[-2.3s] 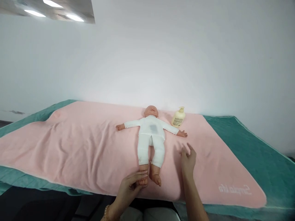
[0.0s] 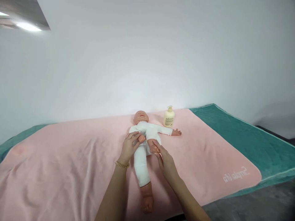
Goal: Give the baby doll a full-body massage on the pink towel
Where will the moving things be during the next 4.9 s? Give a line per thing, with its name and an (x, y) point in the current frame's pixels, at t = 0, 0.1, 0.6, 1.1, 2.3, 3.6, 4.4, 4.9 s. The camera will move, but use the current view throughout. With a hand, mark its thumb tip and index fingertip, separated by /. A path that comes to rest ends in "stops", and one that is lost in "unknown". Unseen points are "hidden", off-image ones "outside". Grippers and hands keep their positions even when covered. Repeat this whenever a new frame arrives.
left hand: (140, 139)/(142, 133) (137, 137)/(138, 131) (110, 135)/(113, 134) (109, 136)/(111, 136) (123, 132)/(122, 129) (138, 138)/(138, 133) (120, 132)/(117, 131) (109, 138)/(110, 138)
right hand: (157, 151)/(154, 140) (159, 155)/(156, 143) (168, 192)/(163, 176) (165, 193)/(161, 179) (165, 175)/(158, 163) (161, 156)/(157, 144) (169, 184)/(164, 171) (171, 192)/(172, 177)

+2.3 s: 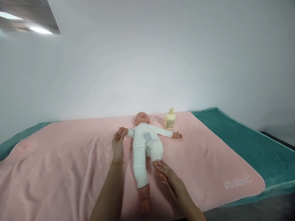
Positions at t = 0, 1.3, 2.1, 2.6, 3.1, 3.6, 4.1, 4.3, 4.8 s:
left hand: (124, 132)/(123, 130) (139, 139)/(138, 134) (121, 133)/(119, 131) (110, 138)/(111, 138) (131, 134)/(127, 130) (143, 142)/(145, 138) (116, 134)/(115, 134) (110, 137)/(112, 137) (115, 134)/(113, 134)
right hand: (164, 178)/(157, 165) (161, 158)/(157, 146) (167, 187)/(163, 174) (170, 196)/(171, 181) (172, 174)/(169, 160) (160, 150)/(160, 139) (172, 176)/(170, 160) (174, 187)/(173, 171) (173, 193)/(172, 176)

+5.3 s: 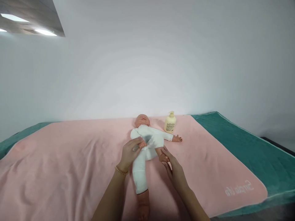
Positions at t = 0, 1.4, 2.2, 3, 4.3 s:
left hand: (142, 145)/(143, 140) (112, 138)/(113, 139) (143, 146)/(146, 142) (110, 139)/(110, 139) (142, 144)/(143, 140)
right hand: (165, 161)/(163, 149) (169, 196)/(168, 179) (160, 157)/(157, 146) (166, 201)/(164, 185) (161, 161)/(159, 150)

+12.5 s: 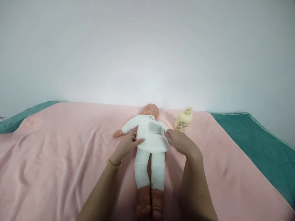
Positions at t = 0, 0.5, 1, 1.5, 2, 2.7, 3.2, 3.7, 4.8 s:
left hand: (144, 137)/(140, 132) (151, 142)/(151, 148) (148, 138)/(149, 145) (150, 138)/(150, 140) (148, 137)/(150, 138) (151, 125)/(151, 126) (149, 125)/(150, 126) (148, 126)/(150, 124) (147, 125)/(148, 120)
right hand: (170, 135)/(168, 142) (160, 145)/(160, 150) unknown

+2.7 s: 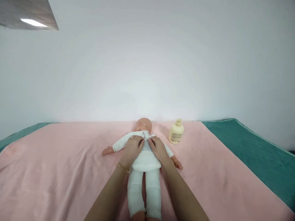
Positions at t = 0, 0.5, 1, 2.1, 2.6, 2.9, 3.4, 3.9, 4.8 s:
left hand: (144, 139)/(145, 141) (142, 140)/(144, 140) (142, 141)/(144, 139) (140, 141)/(141, 134) (146, 163)/(142, 169) (148, 161)/(142, 169) (146, 155)/(145, 162) (144, 149)/(141, 157) (139, 139)/(142, 140)
right hand: (149, 139)/(147, 142) (147, 140)/(145, 140) (146, 140)/(144, 139) (149, 140)/(147, 134) unknown

